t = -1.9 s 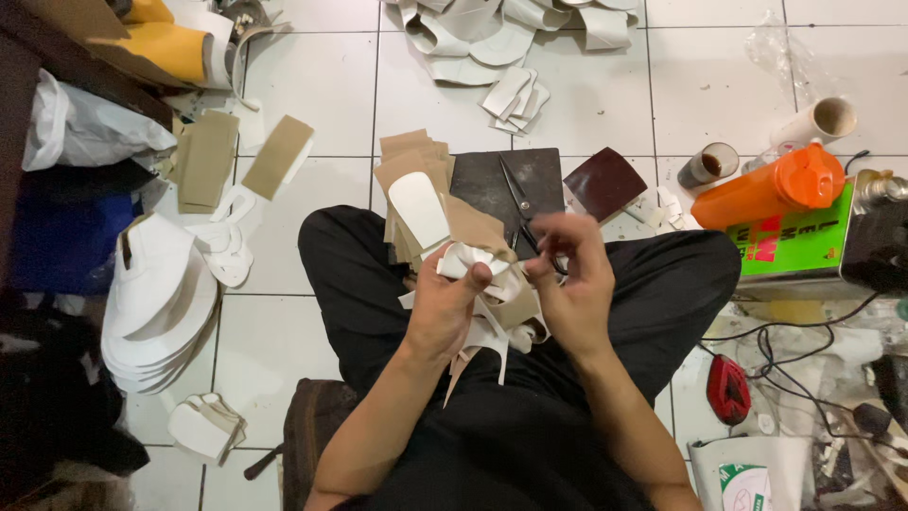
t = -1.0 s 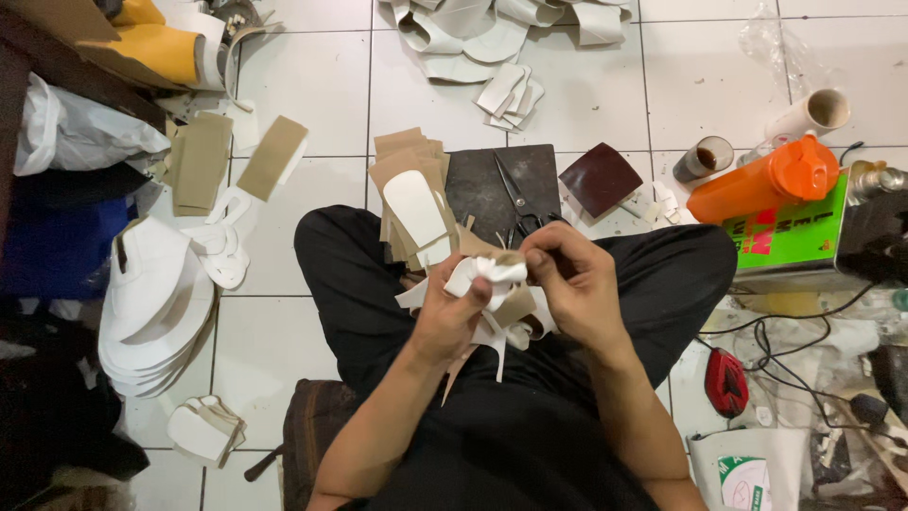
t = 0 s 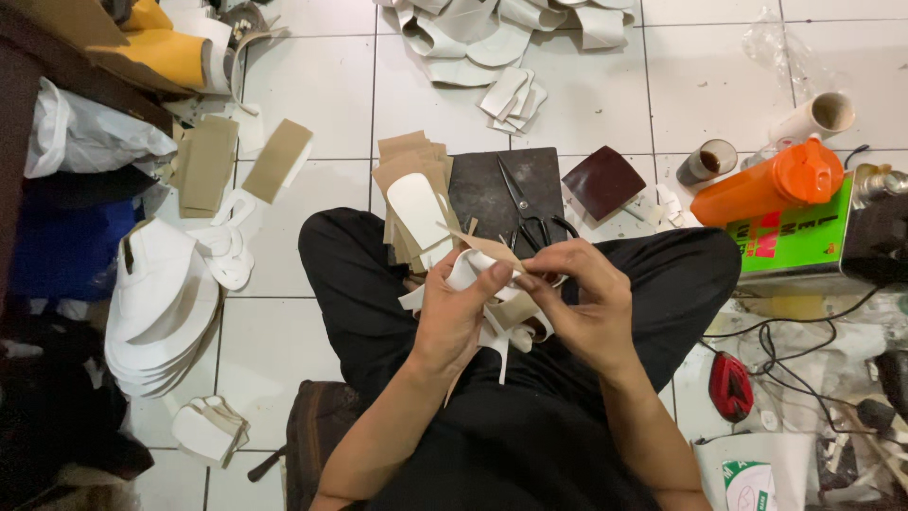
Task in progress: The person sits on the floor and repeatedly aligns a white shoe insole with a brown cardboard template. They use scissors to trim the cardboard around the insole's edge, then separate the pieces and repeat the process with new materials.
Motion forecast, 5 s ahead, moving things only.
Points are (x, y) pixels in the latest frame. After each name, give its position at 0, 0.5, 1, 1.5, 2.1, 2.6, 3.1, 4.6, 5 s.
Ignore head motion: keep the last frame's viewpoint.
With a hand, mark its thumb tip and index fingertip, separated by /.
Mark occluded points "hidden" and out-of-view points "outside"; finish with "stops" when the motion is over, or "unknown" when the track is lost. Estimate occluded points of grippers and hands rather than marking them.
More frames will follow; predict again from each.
white insole piece with trimmed tan backing: (490, 263) (480, 262) (495, 269) (498, 268) (512, 285) (493, 267) (493, 269) (505, 288) (497, 288)
left hand: (515, 267)/(499, 262) (521, 276)/(492, 267) (505, 271)/(497, 256) (499, 266)/(487, 270) (522, 282)/(502, 300) (512, 281)/(504, 270) (518, 273)/(514, 270) (520, 289)/(520, 319) (498, 289)/(481, 303)
right hand: (514, 275)/(524, 261) (514, 272)/(514, 266) (537, 251)/(520, 256) (521, 269)/(525, 252) (556, 253)/(535, 267) (524, 279)/(538, 260) (526, 261)/(533, 255) (539, 265)/(536, 260) (523, 273)/(526, 274)

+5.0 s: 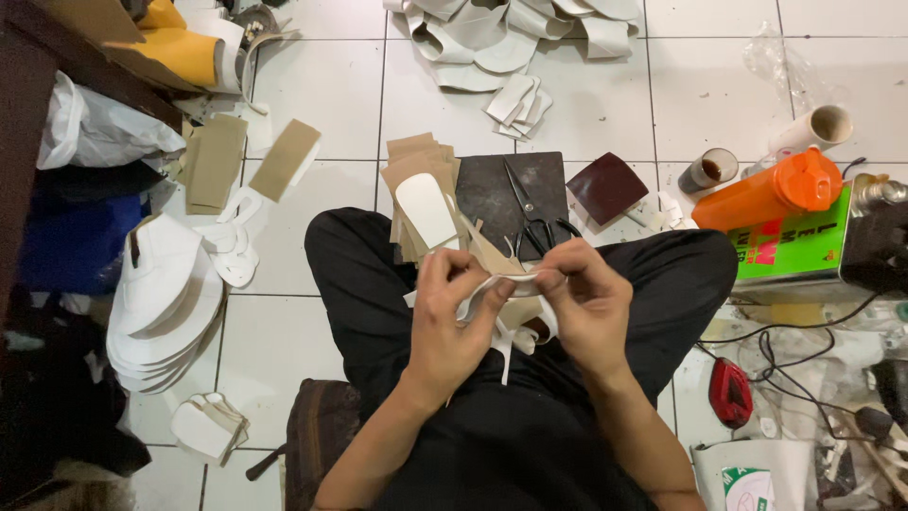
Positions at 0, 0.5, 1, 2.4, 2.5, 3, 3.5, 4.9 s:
white insole piece with trimmed tan backing: (508, 281) (516, 294) (519, 312) (520, 323) (522, 326) (514, 304) (516, 297) (516, 288)
left hand: (509, 281)/(491, 295) (509, 287)/(502, 276) (520, 290)/(516, 280) (519, 288)/(518, 286) (520, 284)/(516, 282) (507, 298)/(499, 283) (505, 282)/(496, 277) (508, 276)/(503, 267)
right hand: (534, 267)/(536, 268) (543, 279)/(550, 276) (525, 300)/(543, 295) (505, 331)/(518, 304) (516, 306)/(521, 301) (539, 286)/(538, 275) (540, 282)/(543, 278) (530, 279)/(542, 267)

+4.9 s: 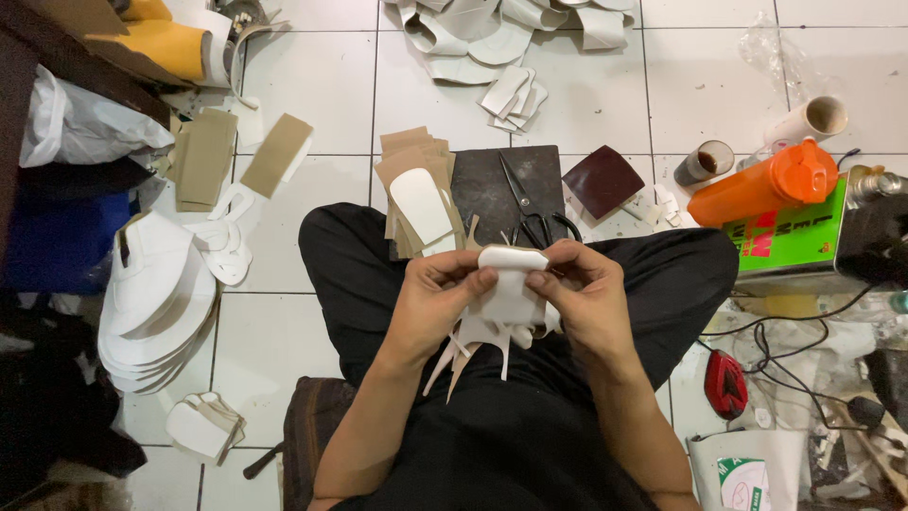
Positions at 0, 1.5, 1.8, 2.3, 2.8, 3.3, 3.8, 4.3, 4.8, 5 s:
white insole piece with trimmed tan backing: (512, 284) (516, 278) (515, 277) (515, 279) (513, 274) (512, 268) (511, 263) (488, 246) (506, 240) (514, 249)
left hand: (504, 272)/(500, 263) (519, 268)/(505, 259) (510, 272)/(501, 262) (516, 278)/(503, 269) (504, 254)/(501, 255) (519, 272)/(503, 252) (507, 257)/(500, 250) (458, 236)/(451, 223) (473, 243)/(464, 232) (484, 253)/(469, 239)
right hand: (527, 275)/(538, 263) (526, 267)/(545, 256) (533, 263)/(539, 254) (543, 254)/(540, 258) (537, 257)/(541, 255) (515, 263)/(536, 230) (525, 253)/(533, 247) (533, 272)/(560, 249) (524, 268)/(556, 236) (533, 272)/(558, 252)

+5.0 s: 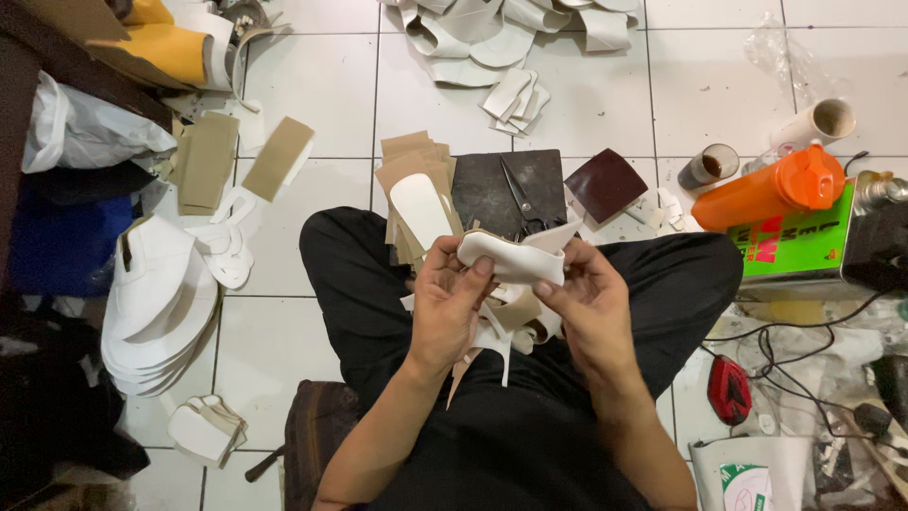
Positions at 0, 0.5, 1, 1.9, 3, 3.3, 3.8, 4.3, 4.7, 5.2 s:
white insole piece with trimmed tan backing: (514, 258) (521, 276) (541, 292) (546, 316) (550, 322) (524, 320) (516, 307) (521, 310) (517, 294) (512, 290)
left hand: (483, 262)/(469, 247) (498, 273)/(503, 251) (520, 288)/(518, 276) (527, 295)/(526, 285) (533, 299)/(533, 287) (533, 319)/(540, 298) (524, 286)/(521, 276) (517, 283)/(509, 282) (517, 284)/(500, 271) (517, 272)/(512, 264)
right hand: (533, 282)/(558, 261) (525, 295)/(525, 293) (522, 322)/(536, 288) (547, 321)/(527, 298) (534, 334)/(536, 342) (512, 327)/(527, 293) (544, 284)/(536, 285) (530, 289)/(534, 282) (523, 279)/(539, 270) (523, 269)/(531, 264)

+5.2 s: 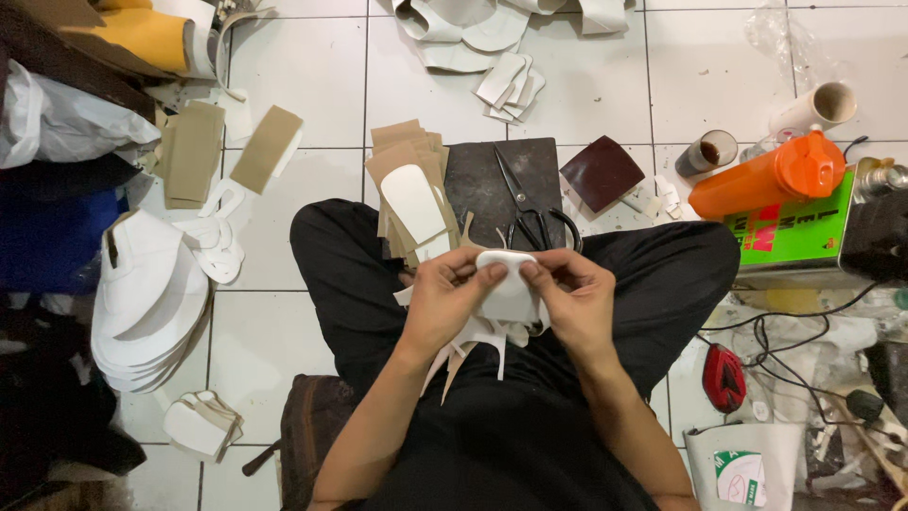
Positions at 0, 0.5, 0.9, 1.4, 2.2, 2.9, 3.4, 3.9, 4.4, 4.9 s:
white insole piece with trimmed tan backing: (506, 287) (498, 273) (477, 228) (519, 76) stops
white insole piece on rectangular tan sheet: (413, 202) (413, 202) (413, 202) (412, 204) (409, 229) (465, 264) (463, 272) (445, 277) (457, 281) (467, 284)
large black scissors: (521, 202) (521, 202) (521, 202) (521, 202) (533, 208) (575, 220) (544, 231) (514, 326) (517, 329) (526, 321)
left hand: (511, 268)/(506, 260) (505, 270)/(490, 255) (479, 235)/(454, 211) (417, 190)/(377, 175) (428, 218)/(418, 189) (508, 298)/(495, 257) (506, 290)/(499, 265) (466, 287)/(445, 226) (476, 283)/(464, 246) (484, 287)/(467, 229)
right hand: (518, 265)/(526, 259) (507, 262)/(517, 243) (483, 250)/(486, 226) (519, 144)/(537, 128) (526, 240)/(555, 225) (515, 276)/(534, 255) (509, 282)/(507, 267) (549, 397)/(492, 339) (554, 398)/(489, 346) (572, 398)/(489, 324)

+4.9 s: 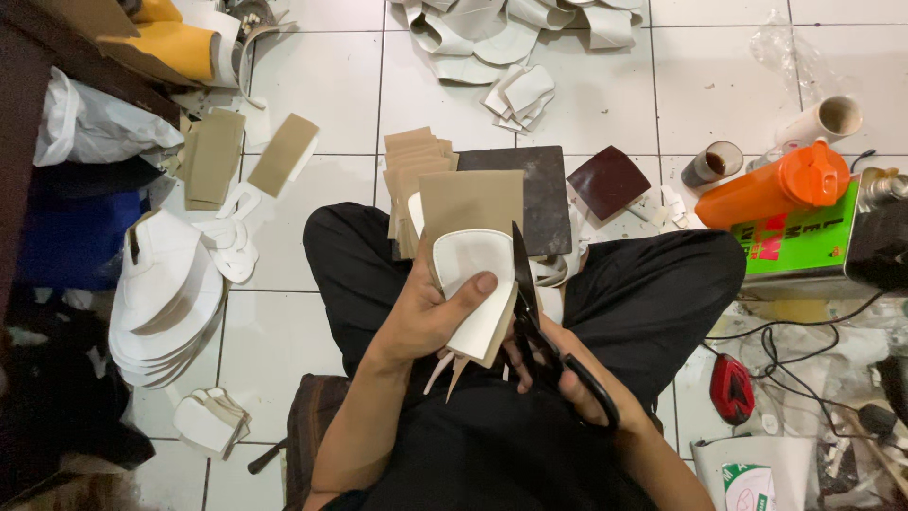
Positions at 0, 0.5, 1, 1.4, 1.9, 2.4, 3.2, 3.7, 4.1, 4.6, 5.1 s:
white insole piece on rectangular tan sheet: (472, 275) (478, 273) (480, 274) (490, 272) (487, 272) (480, 288) (451, 305) (447, 319) (461, 310) (442, 301) (435, 312)
large black scissors: (529, 309) (530, 310) (536, 303) (545, 301) (540, 310) (533, 316) (519, 330) (521, 334) (537, 328) (512, 342) (511, 347)
left hand: (489, 277)/(474, 224) (493, 275)/(475, 218) (499, 277)/(480, 223) (514, 281)/(485, 248) (495, 271)/(484, 225) (487, 273)/(490, 258) (479, 299)/(460, 305) (488, 319)/(451, 315) (473, 297)/(468, 291) (457, 298)/(449, 271) (453, 309)/(446, 288)
right hand: (572, 380)/(494, 316) (578, 380)/(496, 327) (587, 375)/(498, 315) (587, 387)/(504, 309) (566, 392)/(503, 318) (582, 408)/(517, 362) (579, 426)/(550, 400) (580, 420)/(547, 401) (587, 413)/(529, 380) (596, 434)/(558, 417) (597, 443)/(560, 423)

